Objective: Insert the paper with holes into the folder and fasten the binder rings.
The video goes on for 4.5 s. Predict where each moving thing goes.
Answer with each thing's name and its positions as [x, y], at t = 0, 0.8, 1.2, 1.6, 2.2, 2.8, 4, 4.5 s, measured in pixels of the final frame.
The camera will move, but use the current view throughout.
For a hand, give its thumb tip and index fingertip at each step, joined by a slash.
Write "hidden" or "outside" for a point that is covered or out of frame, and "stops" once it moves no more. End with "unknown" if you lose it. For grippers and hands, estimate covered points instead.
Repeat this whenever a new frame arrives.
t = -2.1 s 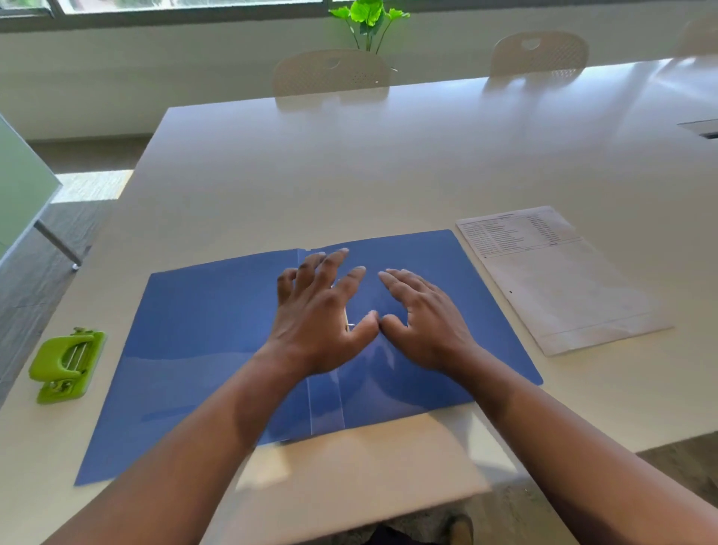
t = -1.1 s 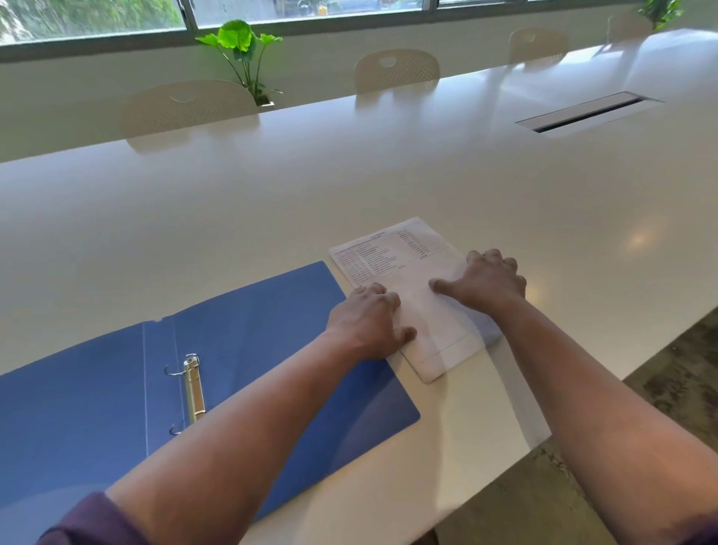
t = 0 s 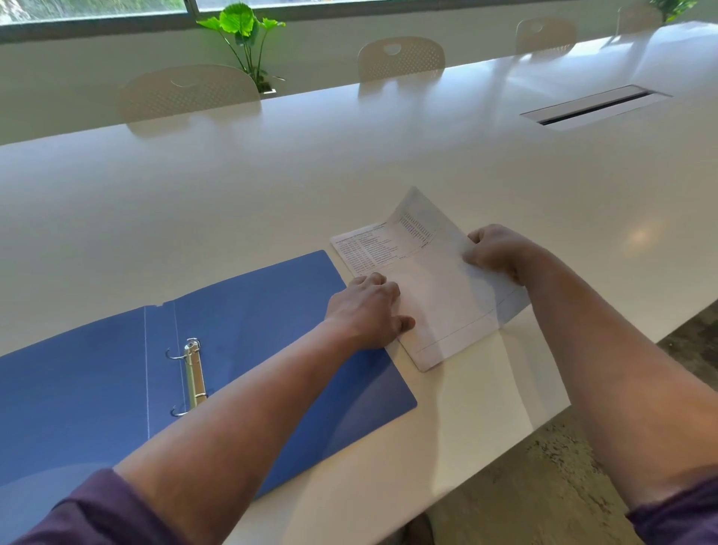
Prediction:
stack of hole-punched printed papers: [430, 281] [329, 243] [228, 266] [224, 269] [212, 279] [233, 318] [240, 318] [259, 328]
left hand: [413, 317]/[394, 294] [269, 256]/[272, 246] [171, 287]/[179, 264] [178, 316]/[186, 307] [175, 323]/[190, 313] [174, 397]/[172, 370] [189, 397]/[179, 361] [163, 333]/[166, 340]
right hand: [477, 260]/[463, 264] [389, 232]/[380, 229] [308, 270]/[295, 256] [292, 313]/[275, 276] [274, 281]/[267, 270] [277, 301]/[272, 297] [281, 304]/[276, 304] [293, 311]/[292, 303]

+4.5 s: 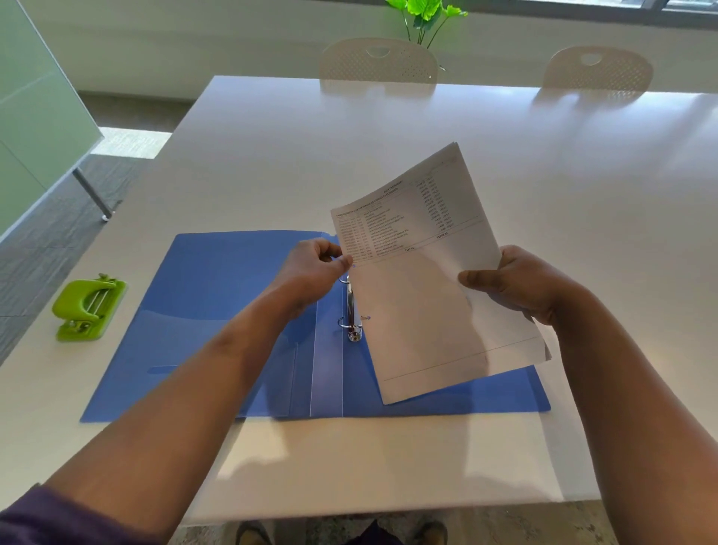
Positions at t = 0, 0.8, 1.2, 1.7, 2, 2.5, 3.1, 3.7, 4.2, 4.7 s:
blue ring binder folder: [328, 319] [328, 319] [328, 319] [328, 319] [328, 319] [328, 319] [342, 272] [344, 266] stops
stack of hole-punched printed papers: [430, 281] [433, 278] [432, 278] [440, 297] [438, 309] [436, 306] [433, 263] [430, 250] [423, 247] [422, 244]
left hand: [349, 256]/[348, 262] [355, 254]/[350, 255] [357, 261]/[351, 254] [362, 260]/[350, 251] [351, 270]/[354, 251] [380, 318]/[360, 256] [387, 274]/[364, 229] [386, 273]/[358, 209] [354, 282]/[340, 277] [358, 288]/[352, 272]
right hand: [460, 279]/[455, 272] [464, 275]/[456, 266] [463, 276]/[457, 266] [464, 292]/[459, 283] [466, 300]/[458, 286] [464, 295]/[466, 275] [466, 260]/[472, 240] [390, 260]/[388, 242] [382, 276]/[380, 285] [382, 273]/[378, 277]

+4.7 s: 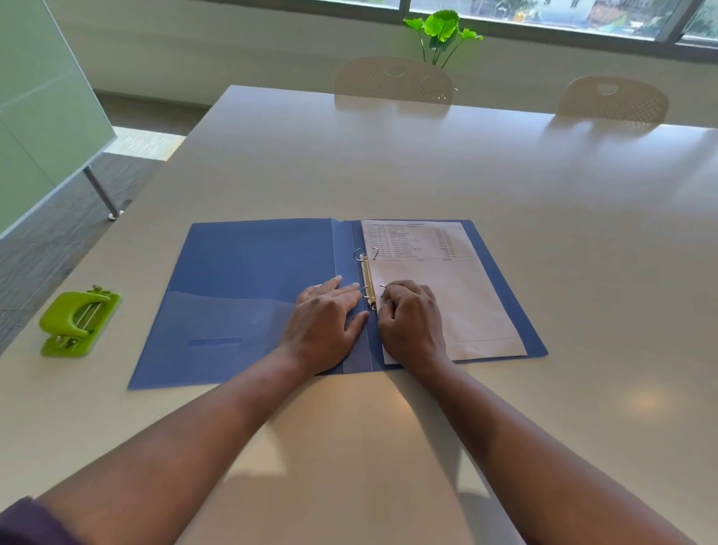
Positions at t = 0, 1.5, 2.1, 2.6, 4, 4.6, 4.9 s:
stack of hole-punched printed papers: [435, 287] [435, 287] [434, 263] [412, 265] [376, 278] [373, 275] [370, 280]
left hand: [363, 315]/[357, 296] [401, 311]/[385, 260] [399, 309]/[391, 266] [313, 238]/[326, 245] [250, 278]/[218, 237] [251, 294]/[259, 267] [257, 286]/[266, 278]
right hand: [388, 299]/[383, 303] [469, 305]/[520, 301] [467, 270]/[514, 244] [373, 298]/[379, 247] [464, 301]/[507, 301] [450, 277]/[495, 246] [417, 244]/[454, 204]

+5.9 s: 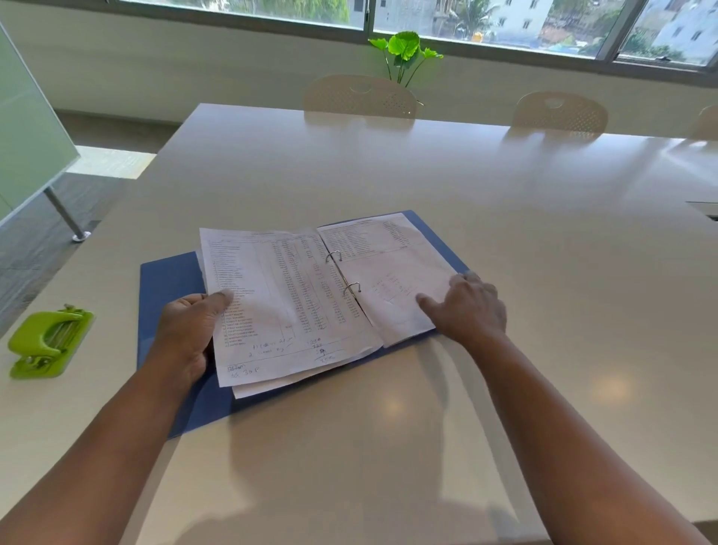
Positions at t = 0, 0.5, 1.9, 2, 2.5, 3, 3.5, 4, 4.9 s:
left hand: [232, 294]/[229, 301] [232, 301]/[226, 304] [215, 277]/[242, 298] [227, 295]/[236, 304] [230, 300]/[231, 307] stops
right hand: [422, 294]/[457, 289] [436, 304]/[466, 297] [259, 325]/[262, 334] [262, 330]/[265, 322] [434, 296]/[466, 294] [439, 302]/[450, 292] [443, 307]/[475, 302] [467, 274]/[472, 280] [456, 271]/[463, 272]

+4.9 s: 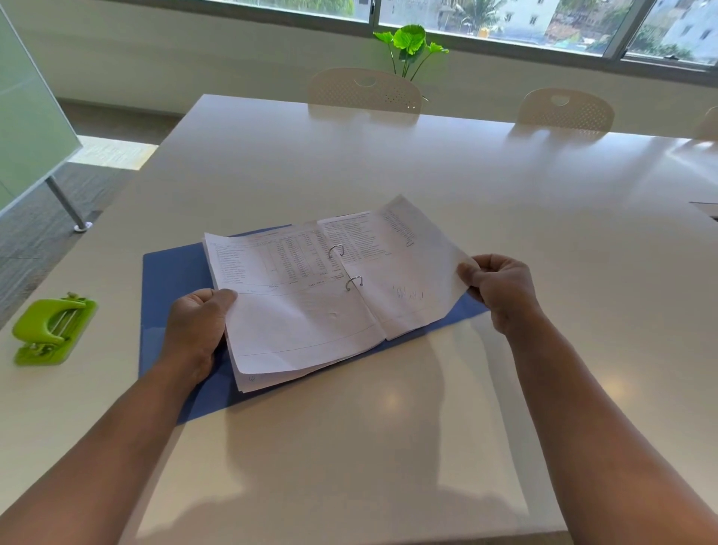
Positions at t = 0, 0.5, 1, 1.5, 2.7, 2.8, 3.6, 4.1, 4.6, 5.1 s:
stack of hole-punched printed papers: [346, 284] [345, 284] [345, 284] [329, 282] [345, 288] [344, 288] [303, 292] [287, 300] stops
left hand: [236, 292]/[237, 303] [236, 295]/[237, 304] [235, 294]/[238, 306] [232, 302]/[212, 276] [238, 293]/[234, 304] [237, 294]/[234, 305] [229, 302]/[214, 283] [224, 270]/[227, 295] [239, 298]/[215, 287] [248, 294]/[224, 279]
right hand: [459, 266]/[466, 267] [450, 273]/[446, 247] [436, 257]/[443, 264] [319, 274]/[314, 279] [441, 302]/[476, 297] [439, 304]/[469, 298] [354, 241]/[355, 250] [265, 344]/[276, 336] [331, 313]/[337, 287] [322, 320]/[332, 296]

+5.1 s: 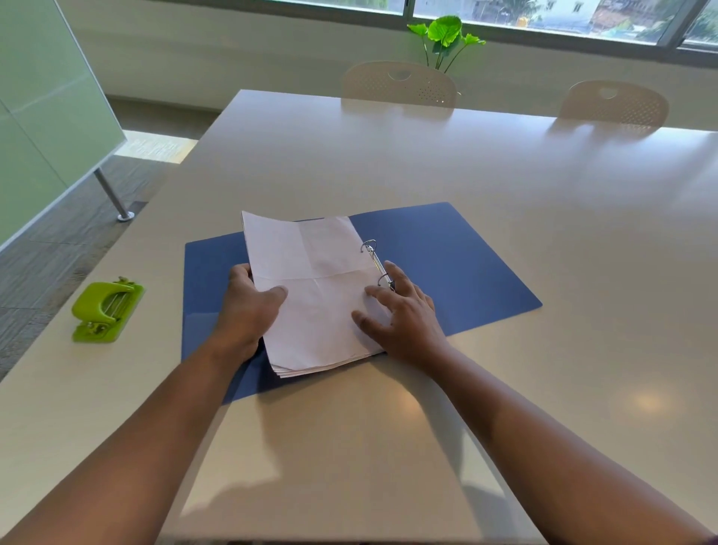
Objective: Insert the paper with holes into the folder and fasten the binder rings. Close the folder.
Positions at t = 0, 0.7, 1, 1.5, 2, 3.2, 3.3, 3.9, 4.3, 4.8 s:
stack of hole-punched printed papers: [321, 292] [354, 228] [423, 221] [435, 243] [440, 245] [440, 275] [441, 278] [444, 283] stops
left hand: [283, 285]/[261, 270] [326, 204]/[327, 189] [389, 268]/[370, 238] [394, 274]/[373, 245] [392, 274]/[381, 250] [391, 295]/[393, 271] [388, 296]/[389, 275] [359, 271]/[361, 252] [289, 265]/[250, 255] [266, 273]/[200, 251]
right hand: [354, 314]/[364, 291] [402, 270]/[389, 249] [455, 253]/[442, 247] [472, 269]/[476, 264] [474, 280]/[483, 272] [394, 284]/[389, 267] [391, 283]/[385, 268] [388, 279]/[388, 286] stops

